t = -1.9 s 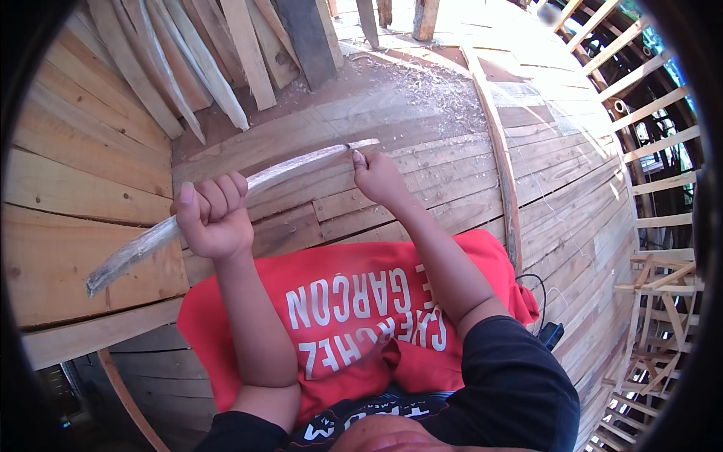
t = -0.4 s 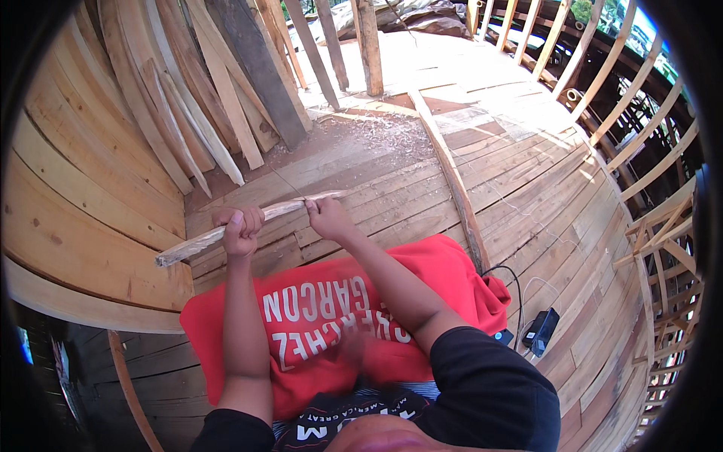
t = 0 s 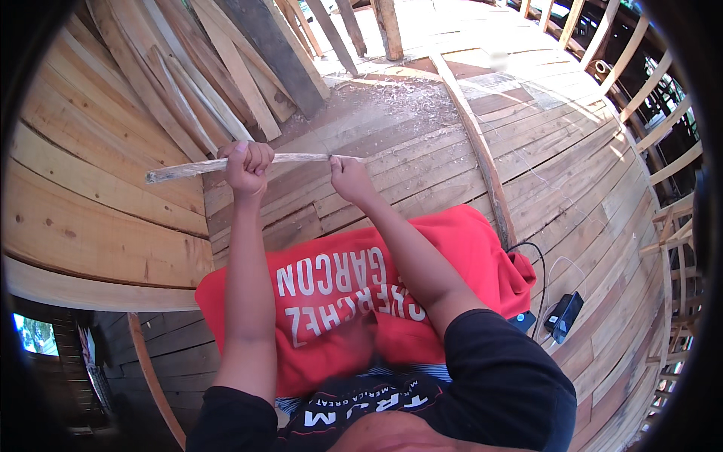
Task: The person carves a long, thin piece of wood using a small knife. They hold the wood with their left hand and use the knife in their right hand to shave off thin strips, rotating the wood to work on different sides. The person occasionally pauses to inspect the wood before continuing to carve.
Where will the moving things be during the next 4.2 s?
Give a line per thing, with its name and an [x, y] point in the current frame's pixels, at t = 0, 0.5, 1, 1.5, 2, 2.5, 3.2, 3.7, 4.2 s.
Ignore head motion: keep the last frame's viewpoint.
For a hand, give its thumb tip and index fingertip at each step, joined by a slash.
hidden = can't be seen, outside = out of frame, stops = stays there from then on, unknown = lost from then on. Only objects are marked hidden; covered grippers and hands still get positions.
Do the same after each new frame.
long pale wooden stick: [277, 158] [295, 118] [311, 107] [295, 112] [300, 119] [308, 118] [309, 119] [363, 110] [339, 92]
small thin-bladed knife: [331, 156] [358, 142] [345, 127] [327, 123] [333, 130] [343, 129] [339, 133] [375, 144] [350, 113]
left hand: [242, 145]/[241, 171] [261, 83]/[257, 109] [281, 66]/[281, 91] [264, 71]/[266, 95] [267, 79]/[270, 106] [278, 80]/[278, 110] [285, 78]/[284, 105] [345, 51]/[354, 62] [328, 36]/[323, 55]
right hand: [333, 160]/[335, 170] [360, 150]/[358, 165] [349, 132]/[347, 148] [330, 128]/[332, 144] [336, 133]/[341, 151] [347, 137]/[348, 150] [344, 138]/[345, 155] [375, 145]/[371, 162] [355, 119]/[348, 138]

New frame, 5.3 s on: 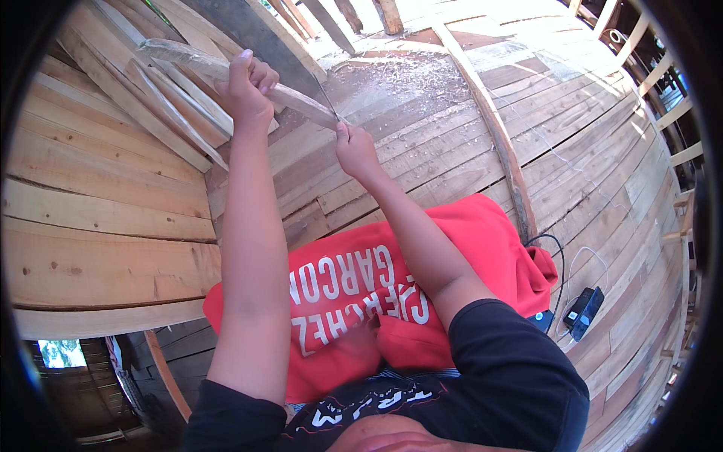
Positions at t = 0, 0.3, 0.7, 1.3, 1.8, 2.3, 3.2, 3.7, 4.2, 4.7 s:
long pale wooden stick: [280, 95] [294, 85] [306, 82] [284, 93] [279, 95] [260, 110] [286, 86] [265, 99] [262, 103] [271, 98]
small thin-bladed knife: [337, 118] [355, 118] [373, 133] [354, 128] [346, 120] [325, 121] [362, 132] [326, 117] [328, 119] [354, 125]
left hand: [249, 54]/[244, 80] [268, 41]/[261, 67] [279, 32]/[273, 56] [245, 48]/[246, 74] [240, 54]/[240, 77] [218, 76]/[222, 101] [251, 42]/[250, 66] [223, 63]/[228, 72] [218, 69]/[225, 85] [227, 61]/[234, 80]
right hand: [339, 126]/[339, 138] [356, 125]/[355, 137] [375, 140]/[375, 155] [358, 136]/[359, 154] [351, 129]/[351, 142] [330, 126]/[332, 138] [363, 135]/[363, 148] [332, 127]/[335, 141] [336, 124]/[338, 140] [358, 132]/[361, 146]

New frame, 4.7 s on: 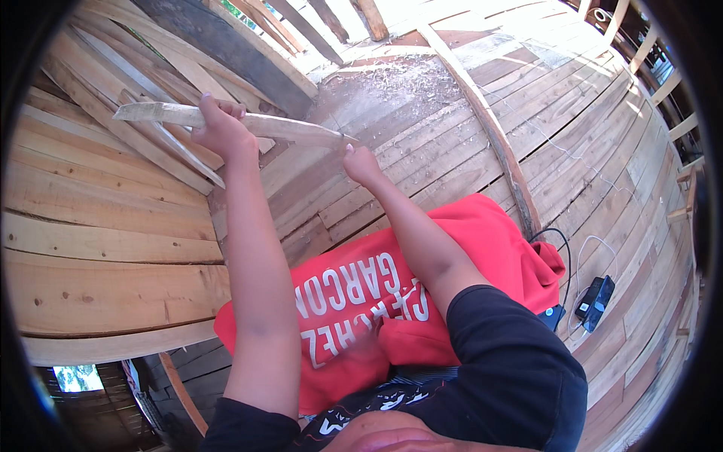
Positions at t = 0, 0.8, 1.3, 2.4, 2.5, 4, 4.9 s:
long pale wooden stick: [254, 124] [253, 129] [238, 143] [269, 143] [267, 143] [276, 125] [298, 114]
small thin-bladed knife: [342, 138] [342, 139] [317, 141] [331, 140] [324, 138] [321, 129] [331, 120]
left hand: [207, 94]/[216, 111] [209, 99]/[216, 122] [200, 115]/[205, 139] [241, 110]/[235, 137] [239, 111]/[234, 138] [241, 79]/[244, 105] [262, 66]/[263, 86]
right hand: [347, 145]/[352, 158] [345, 148]/[349, 158] [322, 149]/[326, 164] [340, 152]/[342, 164] [334, 151]/[336, 162] [331, 140]/[334, 153] [330, 129]/[331, 140]

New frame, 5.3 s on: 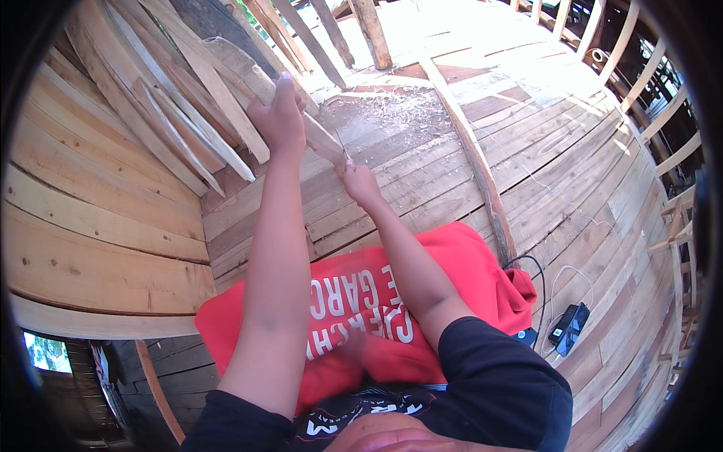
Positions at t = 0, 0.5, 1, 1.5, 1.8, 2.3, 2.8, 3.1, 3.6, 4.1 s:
long pale wooden stick: [311, 130] [290, 132] [279, 154] [250, 202] stops
small thin-bladed knife: [345, 154] [345, 158] [343, 160] [303, 176] [316, 173] [327, 170] [336, 172] [326, 180] [302, 185] [323, 176]
left hand: [287, 76]/[287, 93] [258, 89]/[259, 113] [253, 121]/[251, 143] [215, 190]/[228, 211] [224, 189]/[240, 207] [226, 179]/[239, 201] [219, 192]/[227, 213] [214, 196]/[222, 216] [201, 197]/[213, 220] [208, 198]/[221, 223]
right hand: [345, 157]/[344, 173] [342, 164]/[342, 179] [344, 170]/[347, 185] [309, 183]/[321, 196] [319, 182]/[332, 196] [327, 177]/[341, 192] [343, 176]/[358, 196] [328, 171]/[337, 193] [317, 174]/[329, 192] [335, 167]/[344, 183]

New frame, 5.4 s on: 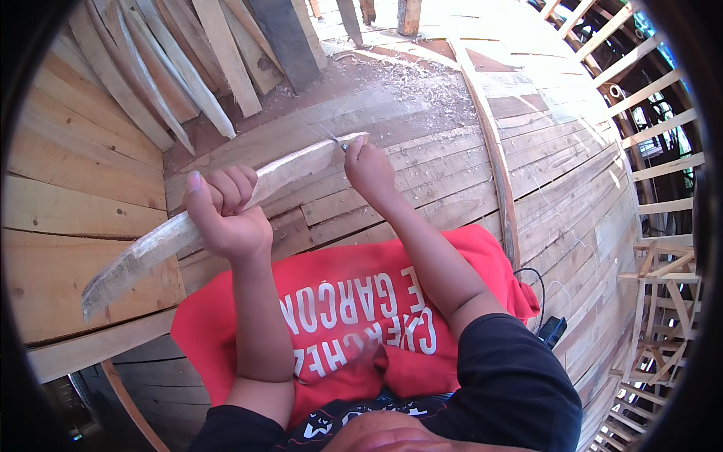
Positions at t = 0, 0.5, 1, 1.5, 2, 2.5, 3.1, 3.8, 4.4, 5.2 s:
long pale wooden stick: [263, 182] [261, 181] [259, 180] [257, 180] [238, 185] [244, 179] [241, 180] [240, 184] [236, 186] [245, 182]
small thin-bladed knife: [341, 145] [326, 150] [354, 141] [334, 146] [322, 146] [352, 140] [344, 140] [318, 147] [324, 146] [365, 141]
right hand: [355, 142]/[357, 164] [348, 139]/[351, 165] [367, 136]/[366, 162] [348, 140]/[353, 166] [336, 149]/[344, 165] [348, 148]/[357, 164] [347, 149]/[356, 167] [337, 147]/[347, 166] [336, 148]/[349, 165] [367, 146]/[379, 159]

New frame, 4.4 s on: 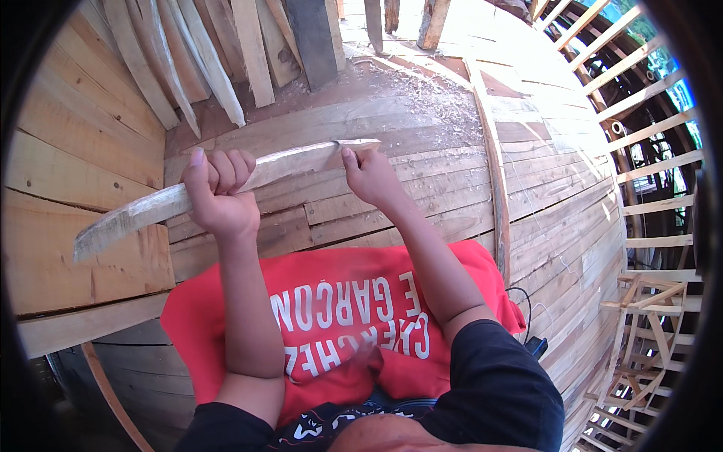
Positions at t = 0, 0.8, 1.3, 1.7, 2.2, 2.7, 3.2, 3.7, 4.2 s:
long pale wooden stick: [261, 171] [275, 168] [276, 175] [291, 178] [264, 215] [311, 173] [320, 99] [273, 82] [275, 81]
small thin-bladed knife: [340, 145] [379, 146] [357, 144] [380, 150] [348, 177] [358, 169] [342, 129] [322, 117] [323, 120]
left hand: [199, 150]/[208, 190] [222, 155]/[229, 193] [233, 161]/[232, 195] [258, 169]/[246, 192] [180, 155]/[201, 200] [237, 96]/[254, 129] outside/[280, 6] outside outside
right hand: [352, 148]/[361, 168] [381, 151]/[389, 165] [365, 152]/[375, 175] [379, 159]/[382, 175] [350, 178]/[357, 195] [364, 167]/[362, 187] [344, 143]/[334, 158] [331, 133]/[323, 147] [335, 129]/[329, 147]

